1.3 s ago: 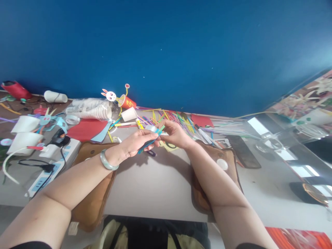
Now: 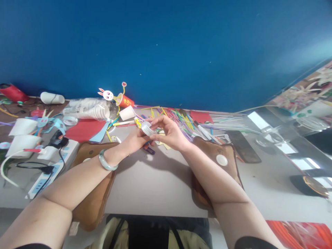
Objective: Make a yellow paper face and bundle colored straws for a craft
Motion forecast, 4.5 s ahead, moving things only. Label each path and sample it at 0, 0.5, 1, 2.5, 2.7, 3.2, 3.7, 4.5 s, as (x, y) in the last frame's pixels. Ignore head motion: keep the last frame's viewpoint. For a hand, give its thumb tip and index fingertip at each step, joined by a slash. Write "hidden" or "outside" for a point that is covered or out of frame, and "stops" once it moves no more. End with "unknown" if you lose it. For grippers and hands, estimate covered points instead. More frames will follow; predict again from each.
roll of clear tape: (147, 129) (147, 129) (137, 149) (168, 136) (169, 134) (167, 131) (167, 129) (168, 127)
left hand: (159, 136)/(157, 133) (147, 130)/(146, 135) (145, 123)/(138, 133) (147, 120)/(150, 128) (148, 119)/(151, 126) (149, 120)/(151, 127) (148, 122)/(149, 125) (152, 123)/(153, 126)
right hand: (150, 137)/(153, 125) (146, 139)/(148, 130) (136, 160)/(135, 152) (158, 132)/(158, 130) (162, 129)/(158, 128) (166, 127)/(161, 128) (157, 128)/(156, 130) (163, 123)/(160, 124)

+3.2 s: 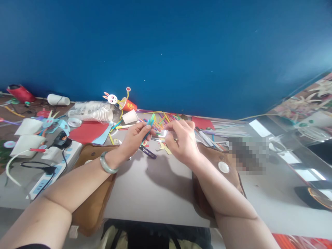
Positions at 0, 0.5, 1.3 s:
right hand: (168, 132)/(164, 132) (159, 133)/(158, 134) (166, 128)/(163, 129)

